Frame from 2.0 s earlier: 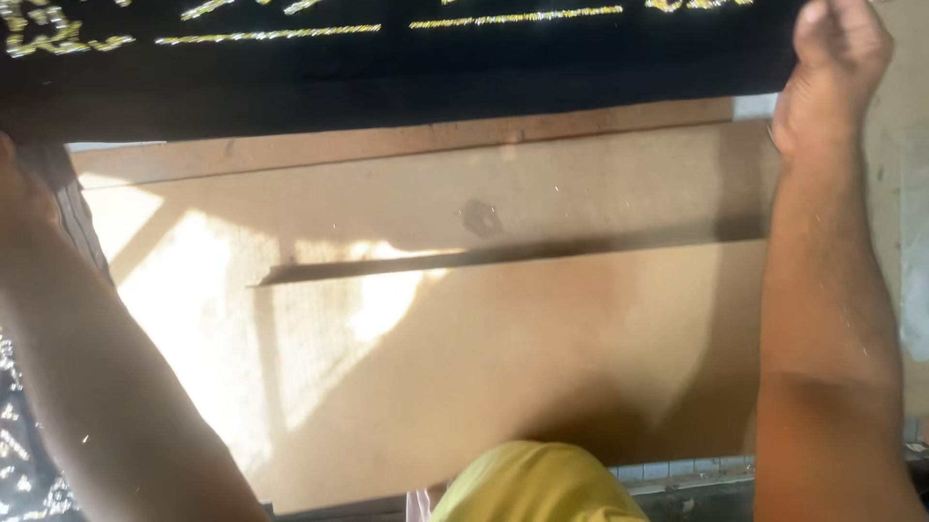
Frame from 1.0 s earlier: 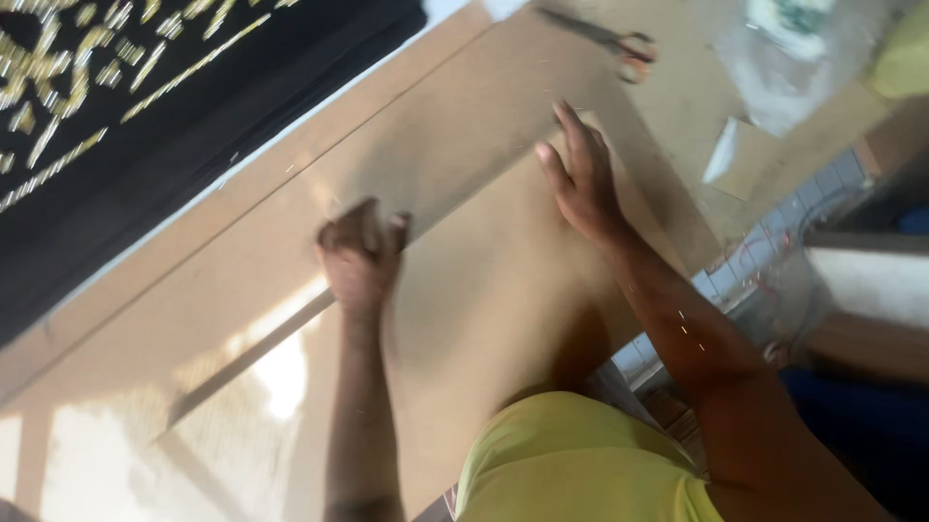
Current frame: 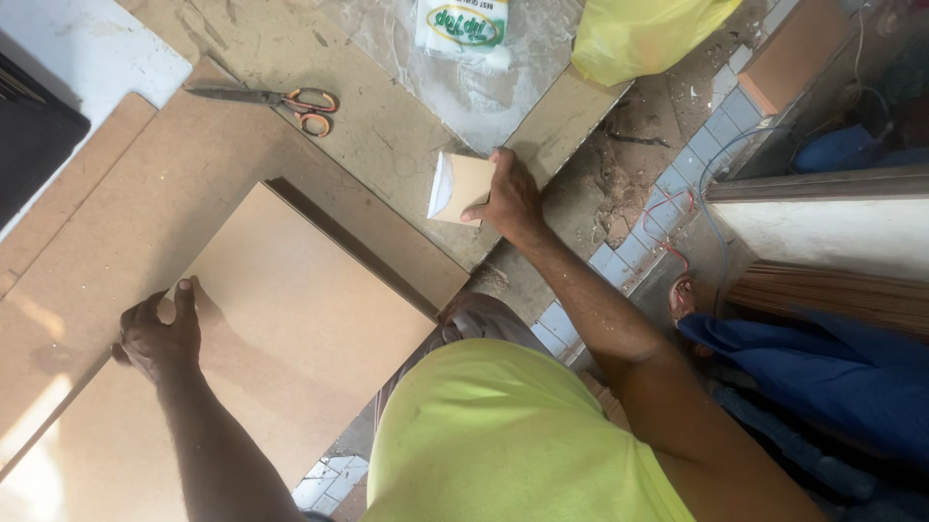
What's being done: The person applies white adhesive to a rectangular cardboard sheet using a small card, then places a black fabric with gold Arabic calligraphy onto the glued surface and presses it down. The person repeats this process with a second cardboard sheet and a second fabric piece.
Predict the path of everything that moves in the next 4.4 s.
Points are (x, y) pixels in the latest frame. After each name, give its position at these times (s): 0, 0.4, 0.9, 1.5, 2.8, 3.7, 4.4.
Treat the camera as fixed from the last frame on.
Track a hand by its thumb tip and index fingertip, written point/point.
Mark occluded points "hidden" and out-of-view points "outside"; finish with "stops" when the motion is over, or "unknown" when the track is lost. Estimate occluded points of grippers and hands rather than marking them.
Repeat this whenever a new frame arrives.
rectangular cardboard sheet: (218, 384) (197, 399) (218, 401) (218, 401) (218, 401) (218, 401) (262, 418)
small spreader card: (463, 188) (529, 131) outside hidden (533, 47) (447, 356) (348, 455)
white and green glue pouch: (462, 29) (462, 29) (462, 29) outside outside hidden hidden
left hand: (187, 285)/(167, 291) (202, 263)/(174, 269) outside outside (421, 64)/(421, 68) (240, 478)/(184, 451) (237, 475)/(179, 447)
right hand: (462, 215)/(491, 154) (543, 146)/(539, 137) (512, 1)/outside (479, 3)/(484, 18) (537, 95)/(515, 82) (478, 326)/(470, 310) (423, 383)/(394, 378)

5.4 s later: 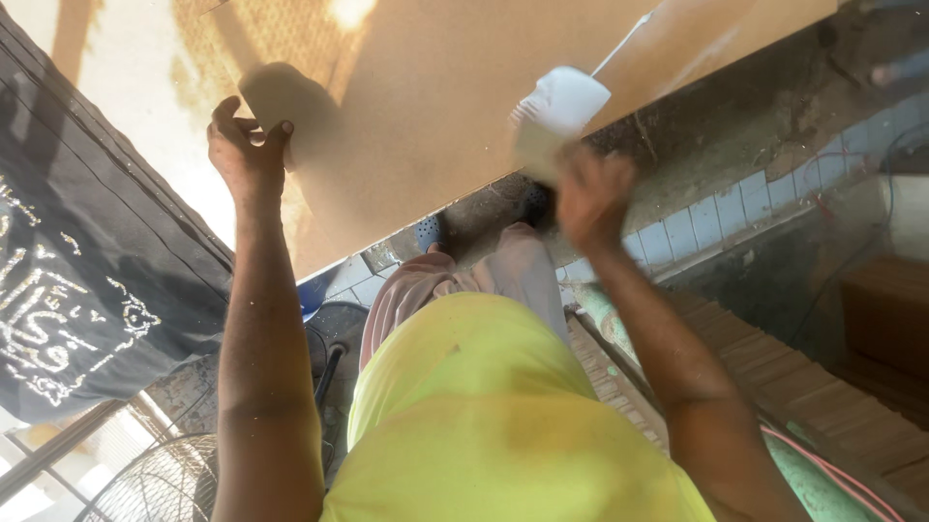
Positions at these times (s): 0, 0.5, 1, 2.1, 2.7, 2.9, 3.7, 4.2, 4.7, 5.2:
rectangular cardboard sheet: (493, 87) (519, 82) (525, 94) (510, 92) (516, 84) (519, 80) (516, 41) (412, 113) (532, 71) (534, 65)
small spreader card: (543, 146) (368, 225) (663, 36) (620, 25) (387, 132) (324, 246) (616, 152) (741, 143) (728, 133) (582, 205)
left hand: (287, 126)/(240, 100) (318, 98)/(282, 83) (311, 110)/(273, 95) (301, 108)/(265, 96) (302, 107)/(267, 94) (304, 103)/(268, 95) (257, 123)/(259, 141) (235, 281)/(237, 288) (549, 220)/(554, 226) (456, 146)/(441, 91)
right hand: (570, 175)/(563, 156) (404, 251)/(392, 237) (664, 45)/(661, 39) (621, 16)/(626, 6) (402, 175)/(388, 159) (356, 250)/(341, 238) (625, 177)/(617, 167) (748, 179)/(738, 166) (728, 166)/(718, 157) (600, 215)/(588, 200)

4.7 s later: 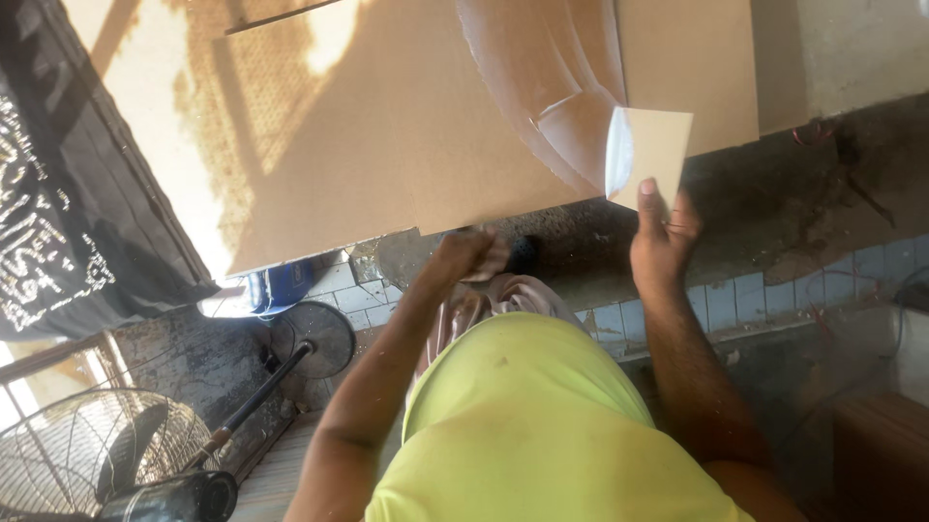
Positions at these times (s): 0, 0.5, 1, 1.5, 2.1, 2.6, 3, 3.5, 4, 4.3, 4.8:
rectangular cardboard sheet: (501, 94) (504, 88) (498, 43) outside outside (601, 108) (491, 110) (463, 113) (451, 114) (442, 112) (463, 109)
small spreader card: (647, 157) (525, 221) (432, 184) (427, 156) (588, 183) (810, 269) (789, 116) (725, 105) (602, 214) (734, 112) (706, 52)
left hand: (493, 231)/(500, 241) (418, 146)/(411, 92) (420, 127)/(411, 75) (407, 102)/(413, 63) (420, 126)/(443, 89) (390, 102)/(342, 63) (340, 266)/(286, 207) (301, 280)/(242, 255) (296, 278)/(252, 256) (295, 274)/(256, 255) (319, 262)/(283, 257)
right hand: (645, 187)/(640, 181) (542, 235)/(530, 216) (453, 223)/(446, 202) (449, 189)/(441, 171) (588, 201)/(589, 201) (803, 283)/(815, 268) (800, 136)/(795, 127) (744, 120)/(735, 113) (628, 228)/(615, 208) (719, 152)/(724, 140) (693, 86)/(696, 72)

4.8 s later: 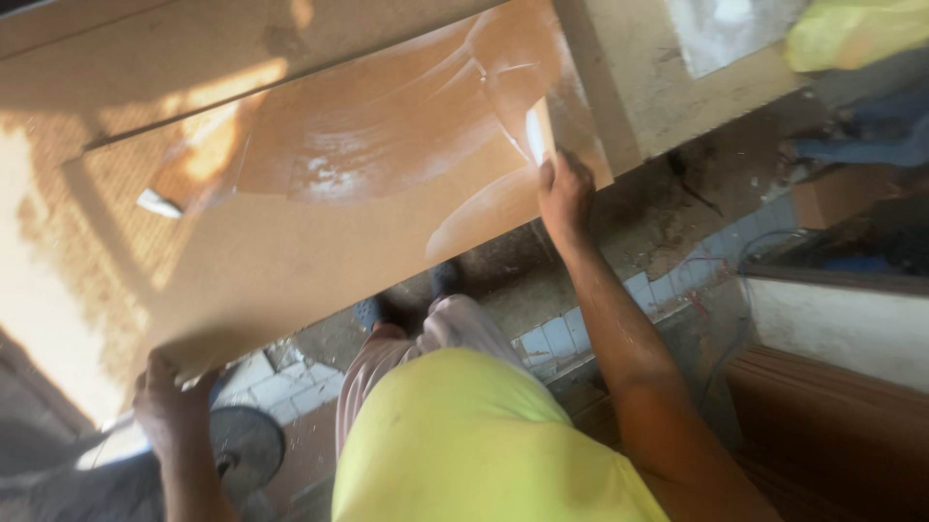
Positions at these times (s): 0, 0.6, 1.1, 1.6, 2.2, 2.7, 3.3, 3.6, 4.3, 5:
rectangular cardboard sheet: (348, 188) (351, 176) (368, 172) (345, 186) (318, 211) (320, 213) (315, 198) (332, 191) (376, 169) (391, 178)
small spreader card: (541, 132) (480, 127) (316, 223) (251, 270) (200, 329) (168, 357) (148, 219) (206, 378) (456, 164) (382, 255)
left hand: (220, 368)/(176, 374) (242, 352)/(202, 335) (243, 357)/(181, 341) (238, 368)/(173, 348) (156, 358)/(151, 345) (155, 304)/(152, 309) (150, 301)/(147, 306) (161, 299)/(157, 301) (156, 282)/(155, 278) (159, 232)/(164, 239)
right hand: (538, 159)/(537, 148) (484, 160)/(481, 162) (346, 249)/(343, 241) (289, 281)/(284, 276) (234, 334)/(237, 330) (208, 359)/(188, 353) (175, 218)/(161, 218) (237, 361)/(228, 360) (462, 191)/(460, 184) (404, 274)/(402, 266)

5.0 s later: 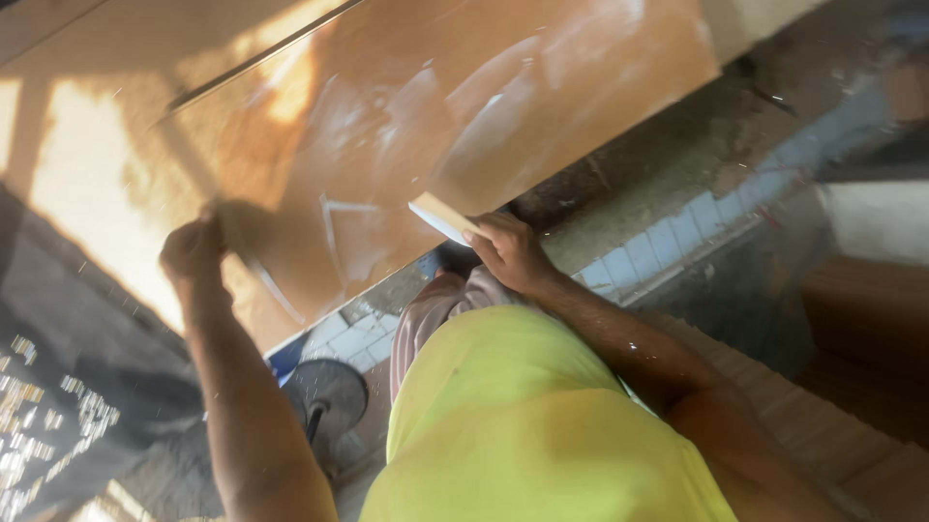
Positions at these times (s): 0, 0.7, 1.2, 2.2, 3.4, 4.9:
rectangular cardboard sheet: (436, 130) (344, 152) (315, 191) (418, 176) (420, 168) (529, 127)
small spreader card: (446, 219) (556, 140) (661, 137) (494, 227) (379, 305) (758, 213)
left hand: (212, 218)/(218, 225) (147, 262)/(143, 262) (49, 454)/(47, 440) (363, 282)/(338, 257) (336, 250)/(334, 227) (301, 163)/(250, 151)
right hand: (471, 237)/(467, 228) (567, 170)/(554, 166) (670, 167)/(665, 154) (517, 252)/(503, 238) (406, 299)/(398, 289) (759, 231)/(752, 215)

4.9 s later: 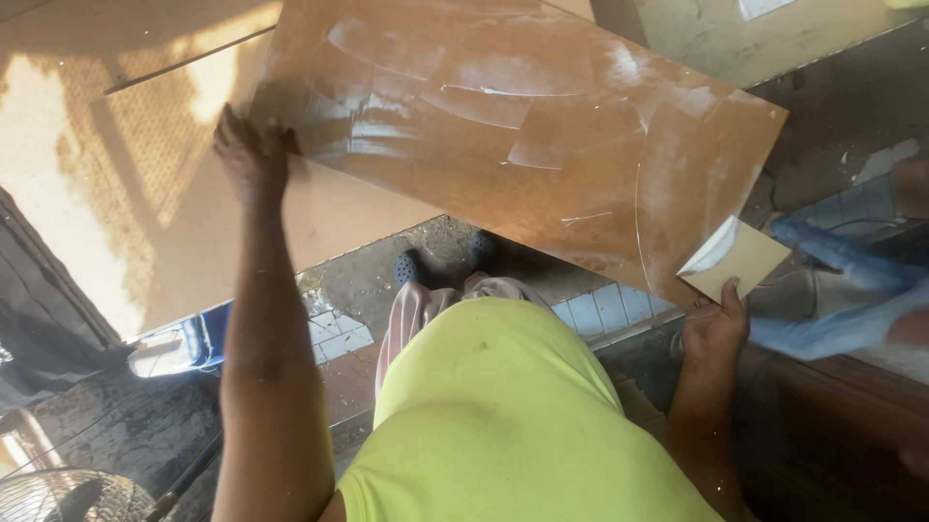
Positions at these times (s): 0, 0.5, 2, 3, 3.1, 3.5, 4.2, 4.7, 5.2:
rectangular cardboard sheet: (515, 130) (421, 147) (378, 146) (382, 136) (383, 130) (382, 143) (391, 150) stops
small spreader card: (734, 261) (692, 177) (500, 213) outside (410, 45) (480, 36) (325, 189) (283, 242) (229, 152)
left hand: (286, 124)/(235, 102) (265, 314)/(205, 290) (230, 328)/(196, 319) (227, 318)/(208, 320) (227, 320)/(208, 323) (225, 323)/(207, 329) (227, 328)/(217, 325) (225, 325)/(204, 325) (219, 327)/(201, 331)
right hand: (731, 280)/(729, 263) (704, 199)/(699, 183) (531, 240)/(529, 237) (544, 12)/(535, 17) (442, 84)/(440, 88) (493, 78)/(490, 58) (366, 194)/(364, 193) (304, 249)/(298, 252) (257, 168)/(256, 167)

